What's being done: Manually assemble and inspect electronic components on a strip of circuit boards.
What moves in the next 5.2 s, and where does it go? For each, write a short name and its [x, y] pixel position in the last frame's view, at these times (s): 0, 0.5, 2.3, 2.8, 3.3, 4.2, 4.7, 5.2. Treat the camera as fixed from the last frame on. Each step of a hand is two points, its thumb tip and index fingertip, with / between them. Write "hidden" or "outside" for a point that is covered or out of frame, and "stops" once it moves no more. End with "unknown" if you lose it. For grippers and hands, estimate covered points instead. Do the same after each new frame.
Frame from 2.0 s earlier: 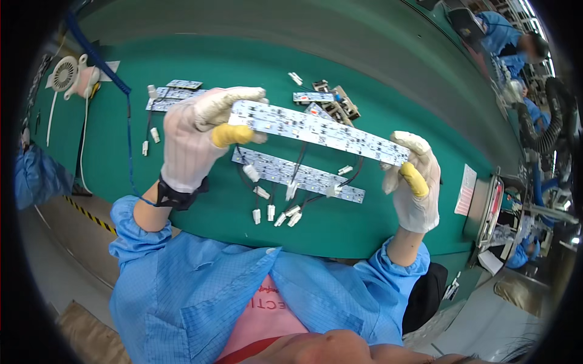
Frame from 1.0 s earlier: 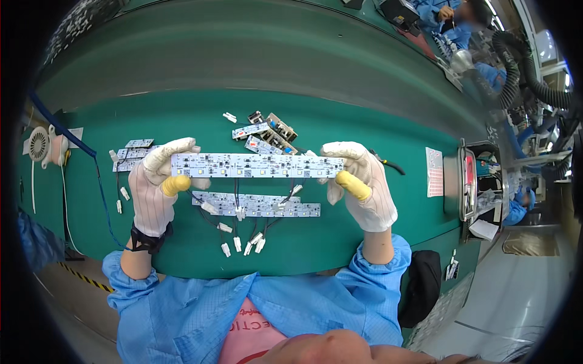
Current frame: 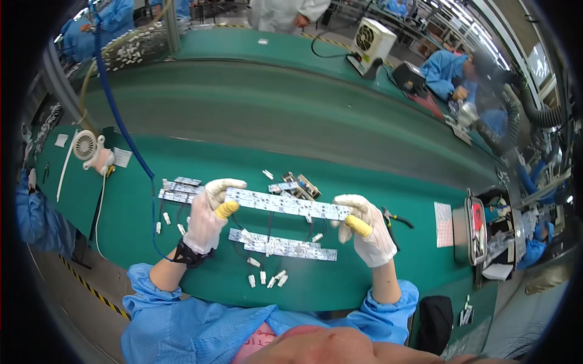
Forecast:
left hand: [238, 202]/[238, 183] [233, 195]/[235, 177] stops

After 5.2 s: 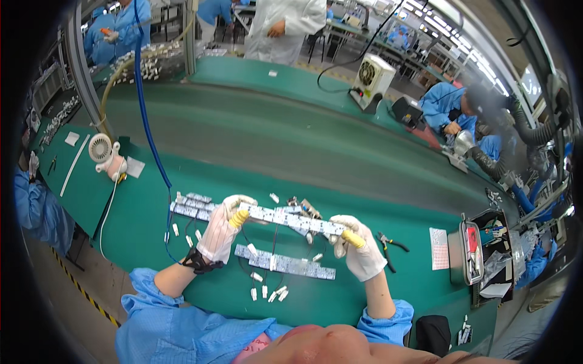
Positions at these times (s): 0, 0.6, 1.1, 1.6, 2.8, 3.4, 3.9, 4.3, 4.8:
tiny electronic component: [309, 125] [309, 125] [309, 125] [309, 125] [281, 120] [264, 118] [250, 128] stops
left hand: [246, 209]/[252, 203] [248, 211]/[252, 206] [246, 211]/[250, 206] [235, 198]/[253, 202] [225, 193]/[237, 206] [226, 200]/[240, 204] [228, 195]/[245, 205] [228, 197]/[245, 202] [244, 205]/[252, 198]
right hand: [349, 230]/[334, 221] [350, 230]/[335, 221] [350, 227]/[335, 220] [359, 220]/[339, 216] [288, 122]/[286, 105] [272, 123]/[273, 112] [303, 130]/[293, 117] [321, 162]/[315, 157] [352, 209]/[333, 208]

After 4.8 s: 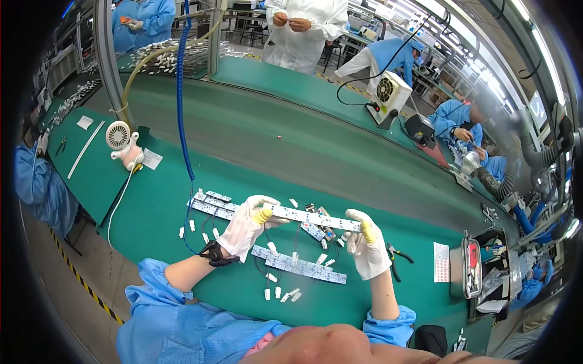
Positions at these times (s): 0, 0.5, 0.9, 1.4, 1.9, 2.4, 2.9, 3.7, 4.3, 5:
left hand: [266, 208]/[272, 201] [273, 219]/[275, 200] [276, 219]/[277, 206] [276, 218]/[276, 205] [277, 221]/[275, 210] [276, 220]/[275, 209] [280, 223]/[281, 213] [280, 219]/[281, 210] [285, 224]/[285, 215] [282, 226]/[282, 215]
right hand: [367, 218]/[348, 216] [362, 224]/[351, 220] stops

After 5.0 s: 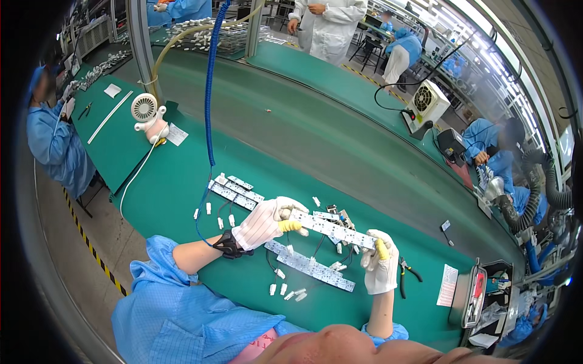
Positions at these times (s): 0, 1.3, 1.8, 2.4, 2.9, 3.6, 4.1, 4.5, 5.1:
left hand: [301, 224]/[303, 213] [297, 226]/[300, 206] [298, 227]/[296, 207] [295, 244]/[296, 218] [294, 242]/[295, 220] [292, 245]/[296, 219] [292, 238]/[293, 215] [292, 229]/[293, 210] [284, 216]/[287, 198]
right hand: [380, 236]/[371, 233] [378, 247]/[376, 234] [381, 246]/[378, 233] [385, 247]/[382, 236] [389, 248]/[382, 238] [387, 248]/[383, 237] [387, 250]/[383, 238] [386, 254]/[382, 241] [376, 257]/[376, 244]

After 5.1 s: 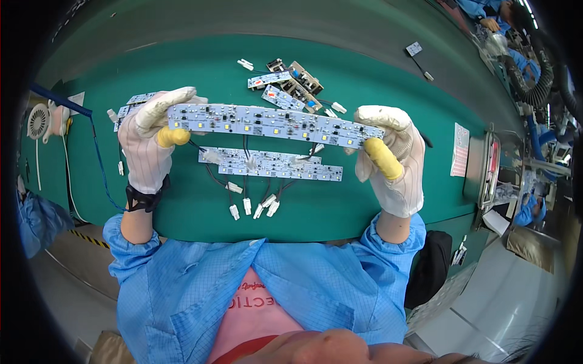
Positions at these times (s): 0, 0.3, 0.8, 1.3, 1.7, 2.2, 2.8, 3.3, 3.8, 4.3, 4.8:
long white LED circuit board strip with three wired connectors: [275, 123] [275, 121] [274, 114] [268, 112] [271, 107] [267, 113] [270, 108] [284, 106] [282, 106] [161, 64] [167, 82]
left hand: [188, 120]/[188, 89] [183, 119]/[195, 92] [180, 101]/[188, 78] [184, 122]/[183, 80] [196, 114]/[198, 81] [188, 116]/[199, 92] [193, 97]/[190, 71] [192, 113]/[197, 99] [179, 112]/[197, 86] [101, 83]/[113, 70] [158, 117]/[162, 81]
right hand: [366, 142]/[362, 113] [374, 135]/[356, 116] [388, 147]/[349, 110] [374, 136]/[357, 102] [369, 129]/[358, 104] [373, 122]/[356, 100] [363, 147]/[348, 104] [381, 110]/[358, 116] [378, 99]/[355, 120] [340, 139]/[334, 104] [329, 110]/[318, 94]

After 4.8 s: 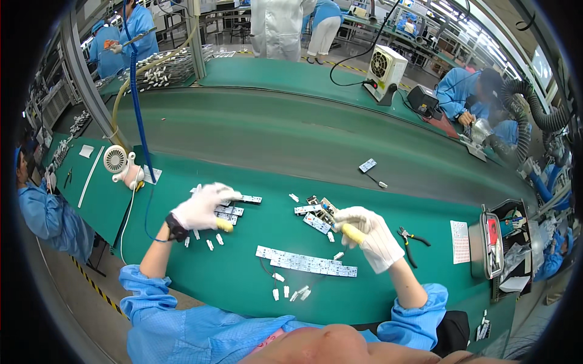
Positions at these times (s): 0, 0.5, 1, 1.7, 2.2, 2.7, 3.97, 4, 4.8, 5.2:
long white LED circuit board strip with three wired connectors: [233, 197] [202, 197] stops
small circuit board with one wired connector: [367, 166] [362, 165] [362, 159] [364, 158] [298, 233] [283, 253] [301, 246] stops
left hand: [223, 220]/[231, 195] [194, 215]/[196, 182] [225, 224]/[226, 184] [155, 181]/[69, 118] [296, 237]/[291, 214] [281, 255]/[279, 239] [299, 249]/[296, 233] stops
right hand: [342, 226]/[336, 217] [367, 166]/[360, 153] [362, 163]/[361, 155] [362, 168]/[362, 152] [305, 240]/[298, 212] [295, 258]/[287, 233] [309, 251]/[304, 227] stops

